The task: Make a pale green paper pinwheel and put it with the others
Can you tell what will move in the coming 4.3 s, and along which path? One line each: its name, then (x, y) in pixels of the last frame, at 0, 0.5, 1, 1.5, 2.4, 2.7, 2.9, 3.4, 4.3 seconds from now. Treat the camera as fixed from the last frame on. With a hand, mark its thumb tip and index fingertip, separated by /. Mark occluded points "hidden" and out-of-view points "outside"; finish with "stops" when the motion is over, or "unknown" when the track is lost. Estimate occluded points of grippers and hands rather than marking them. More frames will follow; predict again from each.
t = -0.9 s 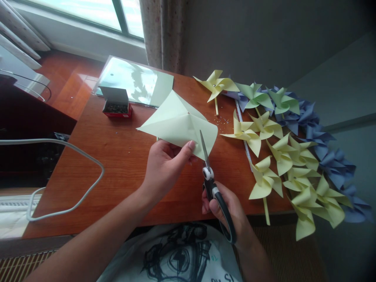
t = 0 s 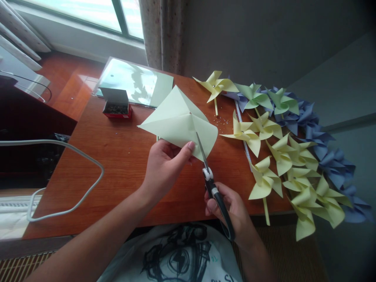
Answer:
pale green paper square: (183, 122) (182, 124) (188, 127) (189, 130) stops
left hand: (198, 143)/(193, 150) (196, 146)/(190, 146) (192, 141)/(191, 136) (200, 149)/(196, 145) (201, 148)/(198, 144) (200, 148)/(198, 141) (201, 149)/(199, 140) (193, 141)/(189, 126) (194, 144)/(192, 136)
right hand: (206, 200)/(207, 201) (202, 203)/(209, 204) (200, 206)/(208, 204) (207, 200)/(204, 199) (206, 196)/(205, 197) (203, 200)/(207, 200) stops

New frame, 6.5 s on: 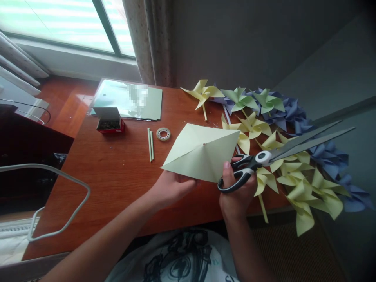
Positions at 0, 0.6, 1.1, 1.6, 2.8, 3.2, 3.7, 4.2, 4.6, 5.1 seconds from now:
pale green paper square: (203, 152) (197, 146) (172, 131) (177, 136) (179, 141) (179, 140) (179, 140) (179, 139) (178, 141) (180, 143)
black and white scissors: hidden (251, 156) (218, 185) (205, 187) stops
left hand: (207, 180)/(208, 162) (202, 167)/(201, 169) (178, 150)/(180, 157) (182, 152)/(183, 158) (187, 156)/(185, 159) (186, 156)/(185, 160) (186, 156)/(186, 162) (186, 156)/(185, 161) (185, 156)/(185, 162) (182, 155)/(183, 158)

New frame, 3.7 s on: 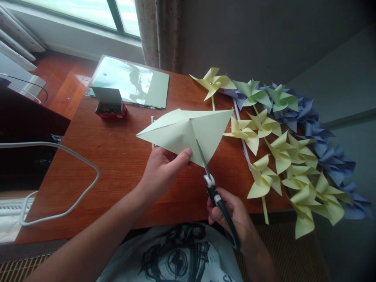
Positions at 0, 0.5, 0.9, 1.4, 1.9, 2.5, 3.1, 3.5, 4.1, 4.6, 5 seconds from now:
pale green paper square: (187, 132) (188, 131) (186, 132) (188, 136) (193, 138) (193, 142) (193, 147) (191, 143) stops
left hand: (194, 151)/(193, 156) (194, 150)/(192, 156) (192, 150)/(191, 157) (190, 148)/(190, 152) (196, 152)/(194, 154) (202, 160)/(201, 165) (196, 150)/(199, 151) (200, 153)/(199, 146) (198, 153)/(199, 145) (199, 153)/(198, 146) (199, 154)/(198, 150)
right hand: (210, 209)/(210, 208) (209, 209)/(212, 210) (209, 209)/(212, 213) (206, 211)/(213, 214) (211, 208)/(208, 208) (209, 202)/(207, 203) (205, 205)/(207, 205) (207, 204)/(208, 206) (208, 205)/(208, 206) stops

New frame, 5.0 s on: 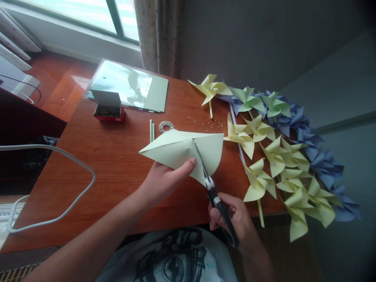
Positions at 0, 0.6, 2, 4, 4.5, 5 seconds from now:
pale green paper square: (188, 149) (192, 150) (193, 147) (210, 181) (222, 142) (194, 132)
black and white scissors: (210, 184) (210, 186) (211, 186) (266, 162) (284, 163) (251, 156)
left hand: (197, 158)/(196, 154) (198, 159)/(198, 152) (200, 162)/(201, 158) (195, 192)/(207, 177) (204, 194)/(220, 171) (205, 164)/(199, 165)
right hand: (207, 211)/(211, 215) (211, 212)/(208, 214) (207, 210)/(205, 212) (240, 187)/(242, 172) (240, 167)/(248, 164) (222, 172)/(224, 171)

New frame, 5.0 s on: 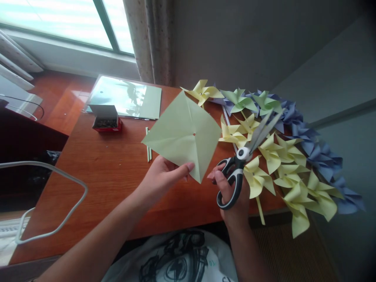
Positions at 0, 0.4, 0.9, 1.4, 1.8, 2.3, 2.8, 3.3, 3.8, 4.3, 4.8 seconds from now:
pale green paper square: (186, 136) (160, 125) (165, 129) (166, 131) (166, 131) (166, 130) (166, 131) (164, 130) stops
black and white scissors: (242, 154) (211, 191) (202, 187) stops
left hand: (198, 165)/(193, 167) (178, 147)/(178, 153) (186, 153)/(183, 157) (187, 154)/(185, 161) stops
right hand: (216, 172)/(218, 171) (220, 223)/(211, 219) (209, 217)/(201, 215) (207, 213)/(201, 213) (207, 215)/(200, 212) (206, 213)/(201, 211) (205, 212)/(201, 213) (203, 211)/(201, 214) (201, 210)/(201, 213) (201, 209)/(203, 216) (200, 213)/(201, 217)

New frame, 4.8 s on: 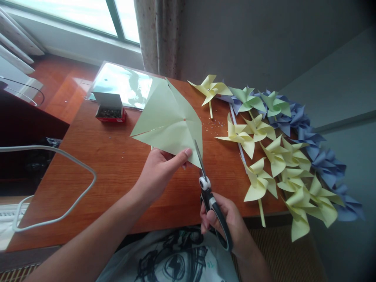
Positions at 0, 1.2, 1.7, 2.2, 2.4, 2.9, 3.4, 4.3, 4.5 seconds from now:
pale green paper square: (172, 122) (184, 130) (184, 131) (182, 129) (182, 129) (180, 129) (183, 131) stops
left hand: (194, 151)/(190, 160) (201, 159)/(197, 163) (201, 159)/(197, 161) (202, 158)/(196, 162) (201, 159)/(197, 164) (202, 158)/(197, 162) (202, 161)/(197, 165) (203, 163)/(197, 168) (202, 163)/(198, 168)
right hand: (205, 212)/(203, 215) (210, 205)/(203, 208) (209, 204)/(202, 208) (207, 203)/(203, 210) (207, 205)/(202, 209) (206, 205)/(204, 211) (206, 205)/(202, 209) stops

